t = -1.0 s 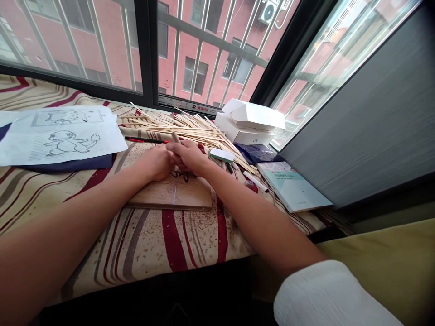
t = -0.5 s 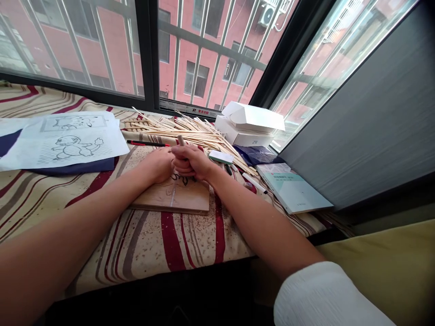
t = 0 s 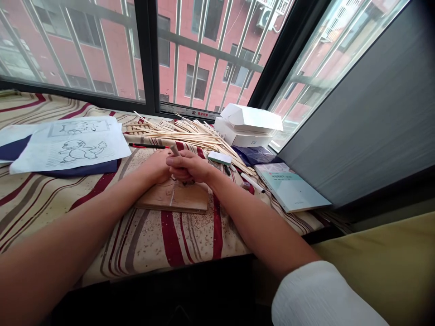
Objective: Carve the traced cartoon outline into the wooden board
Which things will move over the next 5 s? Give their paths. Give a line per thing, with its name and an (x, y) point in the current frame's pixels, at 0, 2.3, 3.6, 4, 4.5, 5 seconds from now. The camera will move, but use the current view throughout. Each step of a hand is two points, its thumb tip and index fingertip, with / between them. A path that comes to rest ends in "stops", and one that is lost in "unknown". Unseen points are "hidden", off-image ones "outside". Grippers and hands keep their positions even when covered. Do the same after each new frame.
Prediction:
wooden-handled carving knife: (179, 163) (185, 156) (191, 163) (181, 160) (180, 166) (210, 150)
right hand: (161, 160)/(181, 167) (170, 146)/(181, 155) (175, 152)/(188, 166) (168, 153)/(184, 164) (164, 157)/(181, 162) (196, 136)/(209, 148)

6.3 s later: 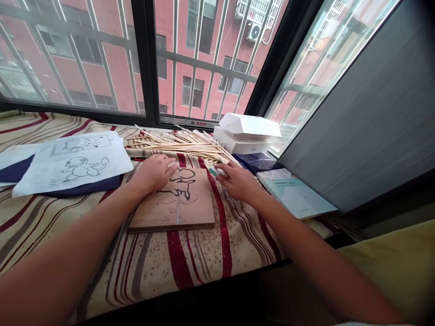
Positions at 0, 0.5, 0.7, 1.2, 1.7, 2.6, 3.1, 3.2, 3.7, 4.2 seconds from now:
wooden board with cartoon outline: (173, 197) (173, 197) (173, 197) (175, 200) (182, 194) stops
white and green sharpening stone: (217, 172) (220, 163) (217, 162) (222, 163) stops
slim carving gouge: hidden hidden hidden (222, 178) (216, 185) (215, 178) (212, 178) (214, 179) (217, 179) (211, 186)
left hand: (177, 165)/(175, 163) (179, 173)/(177, 167) (180, 174)/(177, 169) (172, 177)/(162, 180) (167, 175)/(163, 176) (185, 179)/(183, 167) stops
right hand: (213, 182)/(210, 173) (223, 162)/(221, 155) (223, 167)/(219, 161) (225, 189)/(222, 183) (223, 188)/(216, 185) (219, 182)/(209, 180) (219, 181)/(209, 178) (219, 180)/(209, 178) (222, 180)/(212, 179) (221, 198)/(212, 192)

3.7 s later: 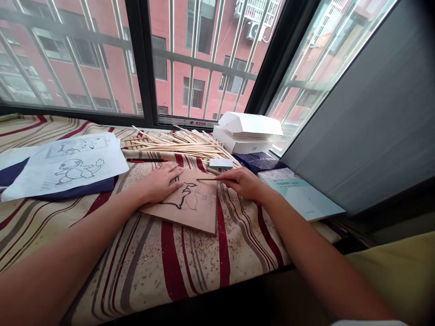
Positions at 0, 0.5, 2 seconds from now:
slim carving gouge: (215, 179) (208, 187) (207, 190)
right hand: (221, 180)/(210, 180) (219, 199)/(210, 193) (217, 198)/(210, 198)

